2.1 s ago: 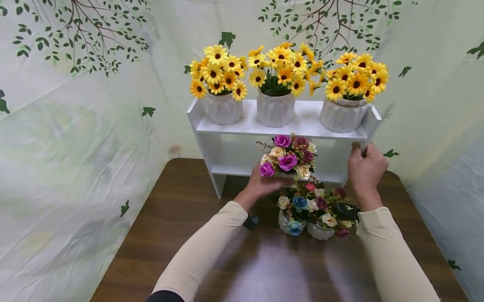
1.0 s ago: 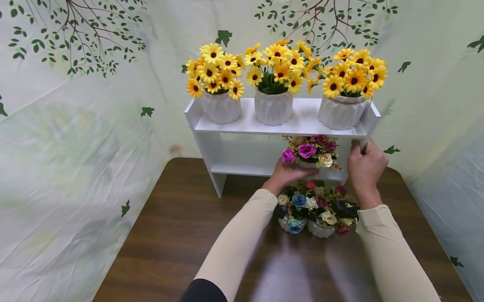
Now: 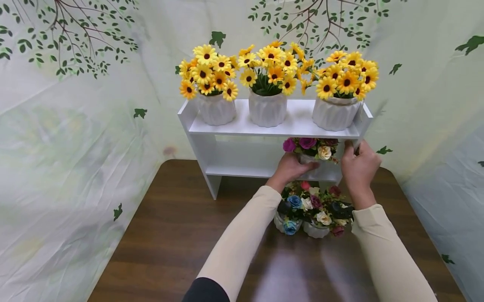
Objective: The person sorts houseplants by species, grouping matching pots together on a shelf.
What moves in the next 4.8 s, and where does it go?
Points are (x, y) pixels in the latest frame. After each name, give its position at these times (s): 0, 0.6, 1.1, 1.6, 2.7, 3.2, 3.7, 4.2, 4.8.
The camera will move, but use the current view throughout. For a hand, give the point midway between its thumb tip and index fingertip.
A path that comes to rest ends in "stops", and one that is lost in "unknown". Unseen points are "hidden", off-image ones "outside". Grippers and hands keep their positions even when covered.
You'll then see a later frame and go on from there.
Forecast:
white pot of blue, white and pink roses: (292, 211) (292, 211) (292, 211) (291, 211) (265, 215) (249, 216) (244, 203) (244, 180) (258, 156)
left hand: (302, 167) (283, 165) (256, 221) (276, 219) (254, 224) (243, 226) (237, 212) (233, 188) (248, 168)

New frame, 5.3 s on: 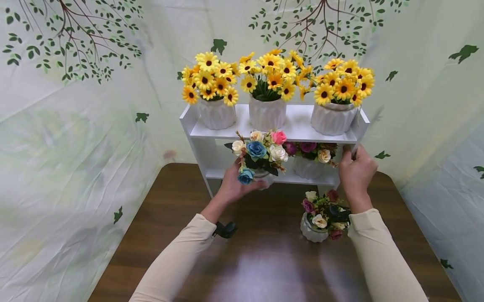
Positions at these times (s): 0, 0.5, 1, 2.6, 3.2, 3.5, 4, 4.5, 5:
white pot of blue, white and pink roses: (259, 160) (262, 162) (259, 159) (268, 155) stops
left hand: (252, 170) (255, 168) (254, 163) (259, 153) (253, 177) (276, 212) (297, 221) (312, 221) (311, 221)

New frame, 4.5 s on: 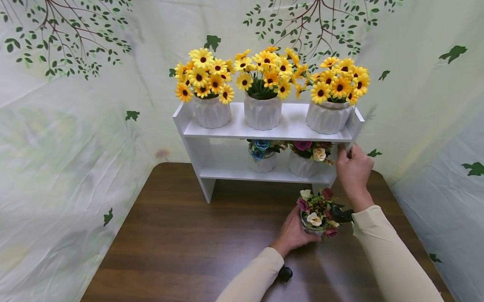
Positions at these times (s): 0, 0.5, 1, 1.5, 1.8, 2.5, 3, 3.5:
white pot of mauve and cream roses: (316, 216) (316, 216) (289, 215) (249, 203) (218, 178) (210, 158) (214, 157) hidden
left hand: (306, 219) (305, 220) (278, 220) (240, 208) (214, 187) (209, 162) (211, 158) unknown

